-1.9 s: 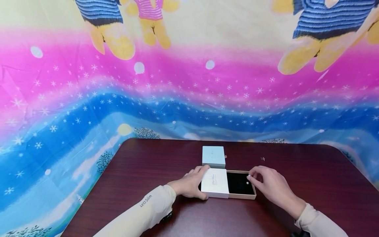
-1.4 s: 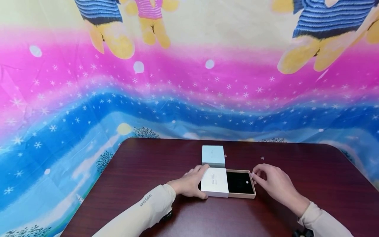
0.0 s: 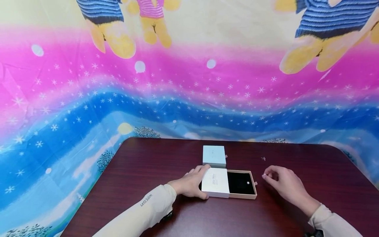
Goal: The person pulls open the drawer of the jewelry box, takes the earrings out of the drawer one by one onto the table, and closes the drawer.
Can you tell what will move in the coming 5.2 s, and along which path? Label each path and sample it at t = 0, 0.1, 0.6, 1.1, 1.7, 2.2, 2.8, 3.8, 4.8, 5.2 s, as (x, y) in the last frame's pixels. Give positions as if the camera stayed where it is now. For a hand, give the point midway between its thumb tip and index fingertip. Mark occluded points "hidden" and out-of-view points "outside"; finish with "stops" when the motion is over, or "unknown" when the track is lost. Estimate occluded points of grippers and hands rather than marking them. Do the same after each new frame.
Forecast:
right hand: (267, 177) (267, 177) (267, 179) (267, 179) (267, 180) (270, 182) (272, 182) stops

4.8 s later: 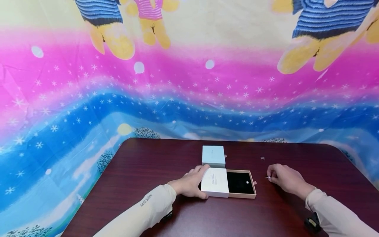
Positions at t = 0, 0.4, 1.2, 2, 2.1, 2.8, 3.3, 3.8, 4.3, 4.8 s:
white pearl earring: (269, 178) (269, 177) (266, 180) (260, 177) stops
right hand: (272, 180) (273, 180) (271, 179) (267, 180) (267, 179) (263, 177) (264, 178) (264, 178) (263, 173) (262, 172)

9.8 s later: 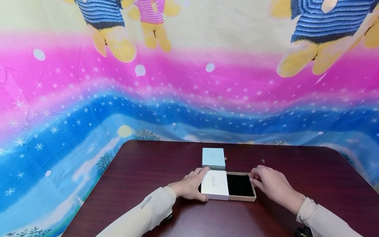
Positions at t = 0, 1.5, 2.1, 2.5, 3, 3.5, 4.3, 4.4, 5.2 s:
white pearl earring: (251, 179) (260, 176) (264, 177) (265, 178) (267, 179) (267, 181) (265, 180) stops
right hand: (254, 181) (263, 179) (266, 180) (267, 180) (269, 182) (269, 184) (267, 183) stops

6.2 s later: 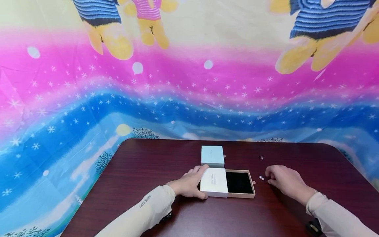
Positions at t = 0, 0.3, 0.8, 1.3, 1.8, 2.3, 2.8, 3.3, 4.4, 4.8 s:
right hand: (270, 180) (268, 179) (264, 179) (263, 179) (262, 180) (260, 183) (258, 184) (256, 184) (255, 186) unknown

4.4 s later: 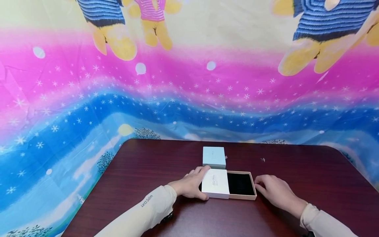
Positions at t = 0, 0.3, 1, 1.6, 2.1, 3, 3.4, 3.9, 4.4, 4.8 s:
jewelry box drawer with black lining: (242, 185) (242, 185) (241, 185) (241, 185) (238, 185) (236, 186) (235, 185) (234, 185) stops

